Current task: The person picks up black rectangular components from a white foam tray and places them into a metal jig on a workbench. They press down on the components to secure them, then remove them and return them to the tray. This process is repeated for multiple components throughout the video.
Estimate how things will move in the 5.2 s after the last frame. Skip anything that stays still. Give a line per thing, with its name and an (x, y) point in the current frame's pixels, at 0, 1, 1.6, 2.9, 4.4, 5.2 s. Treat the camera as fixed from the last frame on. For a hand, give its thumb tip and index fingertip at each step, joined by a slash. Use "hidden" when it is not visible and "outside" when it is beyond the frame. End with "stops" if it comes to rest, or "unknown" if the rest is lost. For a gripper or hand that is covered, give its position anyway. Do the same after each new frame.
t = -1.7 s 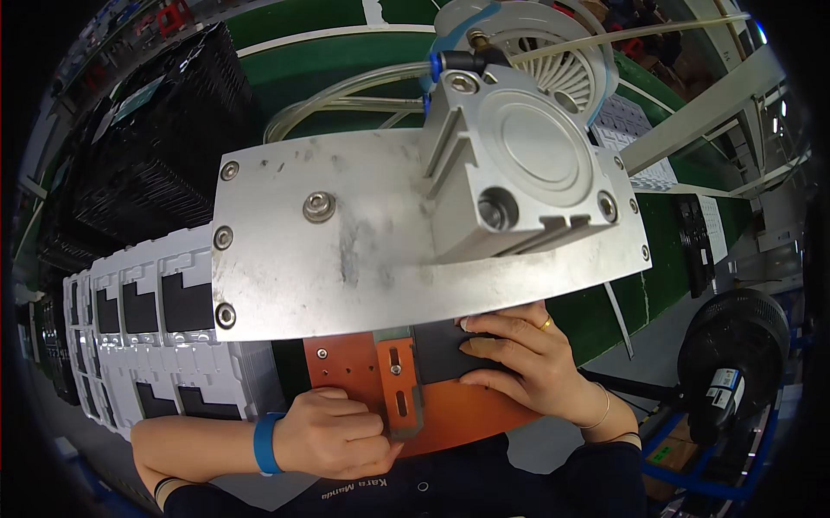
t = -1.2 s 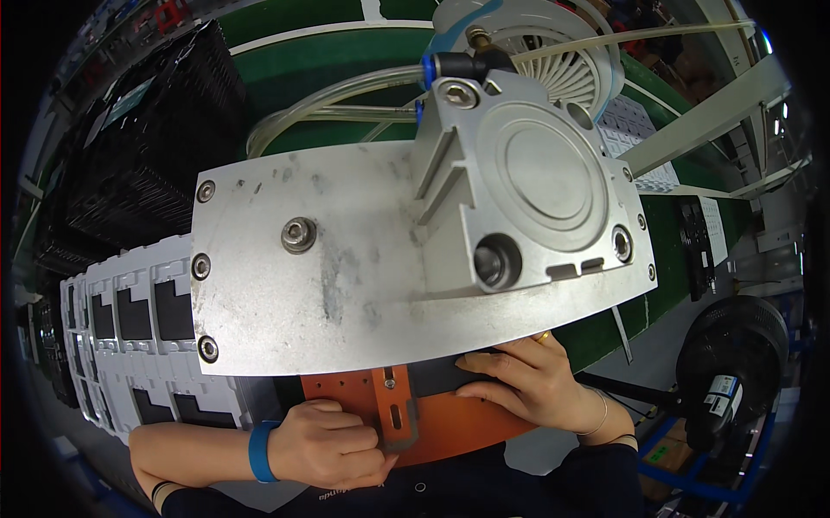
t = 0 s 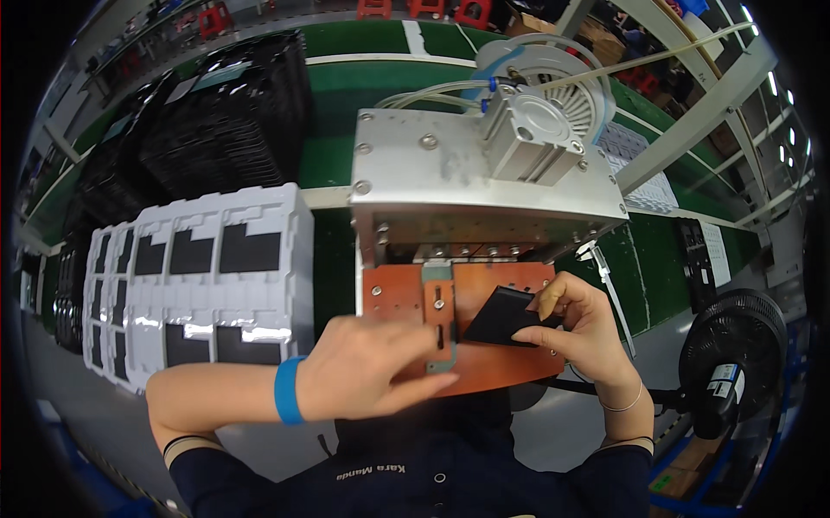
black L-shaped flat component: (501, 320) (147, 327) (152, 328) (139, 321) (121, 344) (89, 336)
white six-slot tray: (214, 287) (214, 287) (214, 287) (199, 273) (180, 284) (107, 298)
left hand: (445, 379)/(411, 364) (122, 326)/(134, 346) (162, 333)/(117, 301) (130, 288)/(120, 278) (91, 285)/(97, 268) (87, 359)/(92, 356)
right hand: (516, 337)/(539, 319) (281, 484)/(257, 438) unknown

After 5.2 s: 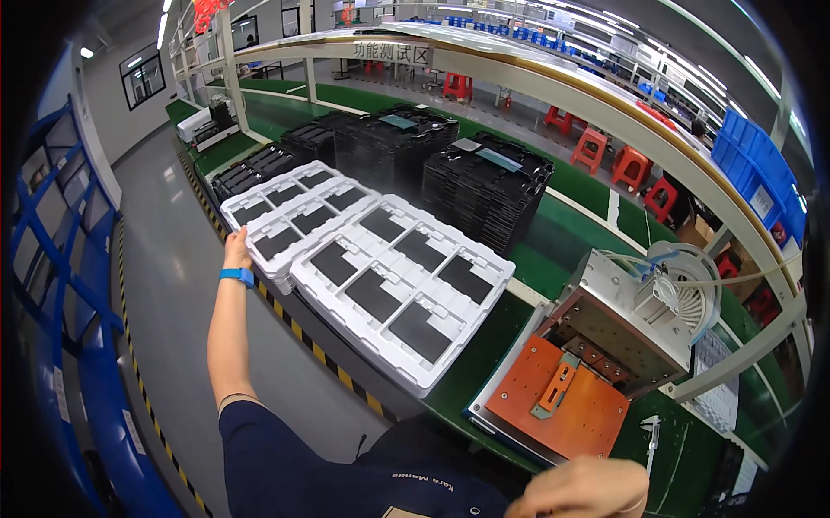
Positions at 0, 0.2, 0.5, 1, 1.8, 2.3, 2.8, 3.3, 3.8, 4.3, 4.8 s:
black L-shaped flat component: (252, 211) (273, 222) (257, 222) (265, 222) stops
white six-slot tray: (296, 210) (313, 216) (300, 214) (306, 211) stops
black L-shaped flat component: (466, 278) (466, 278) (466, 278) (466, 278) (464, 276) (478, 288) (586, 429) (579, 410) stops
black L-shaped flat component: (381, 224) (381, 224) (381, 224) (381, 224) (381, 224) (394, 231) (401, 235) (436, 278) (422, 279) stops
left hand: (233, 219)/(238, 223) (266, 235)/(247, 236) (261, 242)/(242, 236) (251, 223)/(239, 211) (222, 513)/(239, 505) (410, 223)/(403, 221) (429, 214)/(407, 218) (467, 271)/(459, 267) (574, 448)/(598, 454) (652, 427)/(645, 437) outside
right hand: outside (519, 450)/(511, 431) (508, 434)/(500, 417) (511, 431)/(501, 415) (455, 290)/(483, 275) (482, 308)/(495, 287) (582, 449)/(595, 431) (575, 421)/(590, 410) (577, 426)/(591, 413) stops

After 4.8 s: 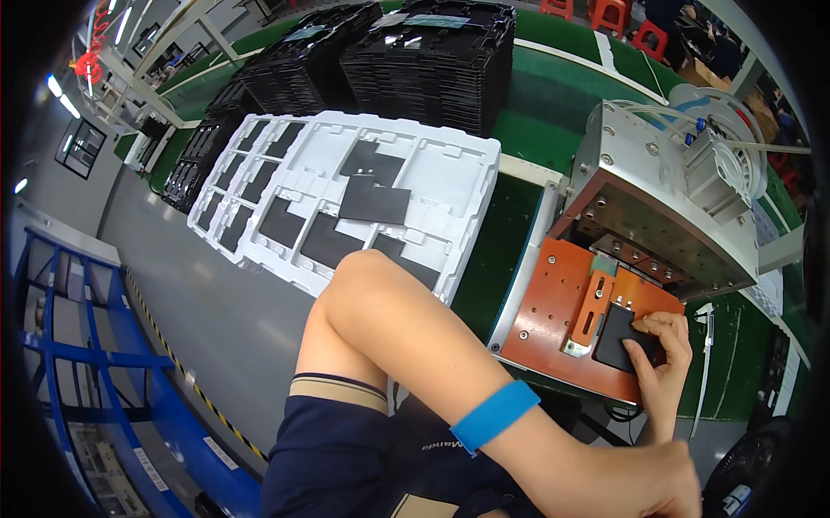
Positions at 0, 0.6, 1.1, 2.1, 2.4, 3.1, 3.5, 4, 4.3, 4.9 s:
black L-shaped flat component: (620, 341) (622, 336) (613, 333) (623, 300) (618, 301) (616, 315) (621, 308) (631, 319) (580, 337) (237, 189)
left hand: outside (549, 385)/(594, 343) (543, 397)/(587, 345) (548, 390)/(594, 328) (554, 389)/(591, 334) (556, 385)/(589, 337) (563, 375)/(601, 330) (585, 330)/(610, 283) (534, 327)/(532, 308) (205, 200)/(210, 186)
right hand: (624, 345)/(639, 328) (609, 357)/(623, 323) (612, 330)/(615, 301) (613, 342)/(626, 315) (612, 345)/(626, 317) (610, 347)/(624, 324) (618, 348)/(634, 323) (630, 341)/(661, 328) (614, 386)/(650, 356) (503, 397)/(505, 387)

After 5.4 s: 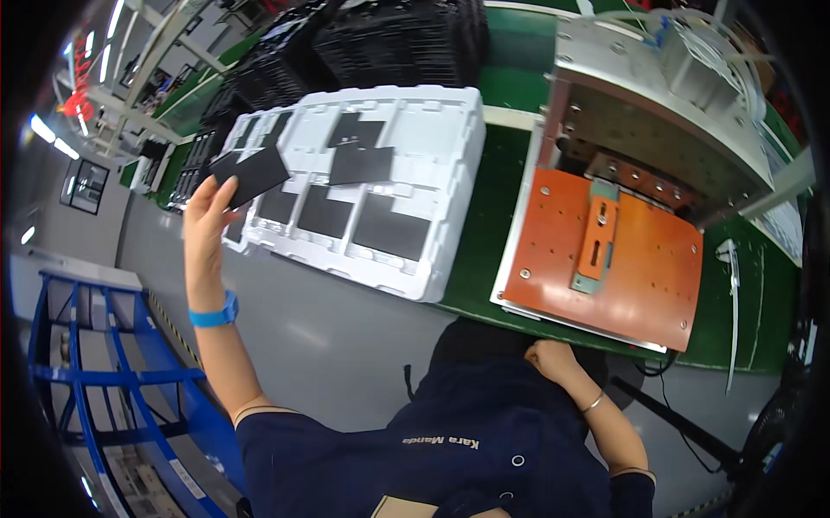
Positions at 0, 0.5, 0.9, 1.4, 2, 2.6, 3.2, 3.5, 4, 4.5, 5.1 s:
black L-shaped flat component: (252, 175) (289, 125) (289, 129) (308, 129) stops
black L-shaped flat component: (361, 166) (361, 166) (361, 166) (361, 166) (357, 169) (560, 285) (629, 273) (617, 268) (618, 269) (626, 269) (630, 238)
left hand: (230, 179)/(233, 172) (276, 118)/(277, 113) (278, 133)/(272, 117) (276, 168)/(273, 143) (359, 198)/(363, 153) (520, 310)/(577, 248) (574, 345)/(616, 296) (568, 347)/(614, 303) (571, 354)/(616, 304) (578, 366)/(618, 287) (589, 344)/(622, 268)
right hand: (533, 361)/(529, 360) (543, 352)/(546, 350) (635, 399)/(639, 396) (690, 222)/(691, 214) (684, 223)/(684, 212) (721, 242)/(702, 227) (659, 273)/(656, 249) (633, 274)/(630, 241) (628, 276)/(624, 235) (626, 318)/(639, 279) (634, 282)/(644, 248)

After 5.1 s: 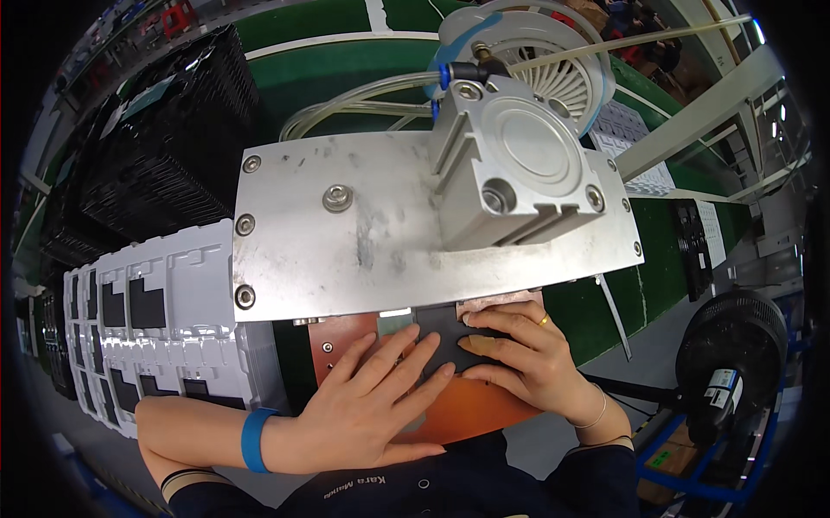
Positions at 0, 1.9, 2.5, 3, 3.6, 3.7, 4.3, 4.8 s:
black L-shaped flat component: (447, 339) hidden hidden (200, 298) stops
black L-shaped flat component: (147, 306) (138, 312) (108, 298) (481, 383) (448, 384) (448, 381) (451, 379) (450, 342)
black L-shaped flat component: (157, 387) (189, 396) (170, 382) (233, 348) (207, 345) stops
left hand: (439, 451)/(447, 374) (183, 385)/(171, 387) (162, 361)/(155, 370) (241, 324)/(218, 332) (423, 470)/(435, 412) (423, 471)/(433, 414) (419, 466)/(433, 409) (419, 456)/(430, 376)
right hand: (468, 376)/(467, 344) (165, 312)/(151, 294) (129, 296)/(114, 276) (493, 381)/(494, 359) (463, 363)/(443, 344) (463, 363)/(442, 342) (461, 358)/(450, 339) (469, 379)/(472, 347)

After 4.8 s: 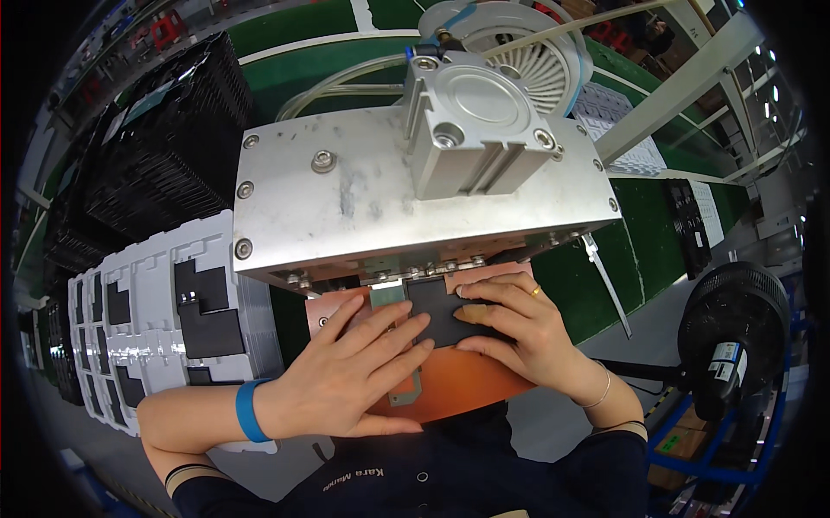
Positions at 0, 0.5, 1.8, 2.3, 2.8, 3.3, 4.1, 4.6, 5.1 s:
black L-shaped flat component: (442, 315) (443, 322) (460, 320) (436, 360) (120, 290) (154, 303) stops
black L-shaped flat component: (210, 330) (210, 330) (210, 330) (210, 330) (210, 330) (210, 325) (450, 353) (441, 353) (441, 349)
left hand: (419, 432)/(425, 351) (423, 429)/(432, 356) (408, 400)/(422, 341) (417, 374)/(414, 348) (106, 277)/(111, 266) (149, 297)/(148, 279) (404, 455)/(417, 396) (421, 450)/(437, 383) (420, 443)/(429, 383)
right hand: (464, 352)/(464, 320) (464, 350)/(463, 318) (471, 345)/(478, 319) (454, 382)/(472, 344) (311, 415)/(287, 393) (232, 347)/(211, 320) (464, 344)/(456, 321) (451, 337)/(433, 307) (457, 328)/(439, 310)

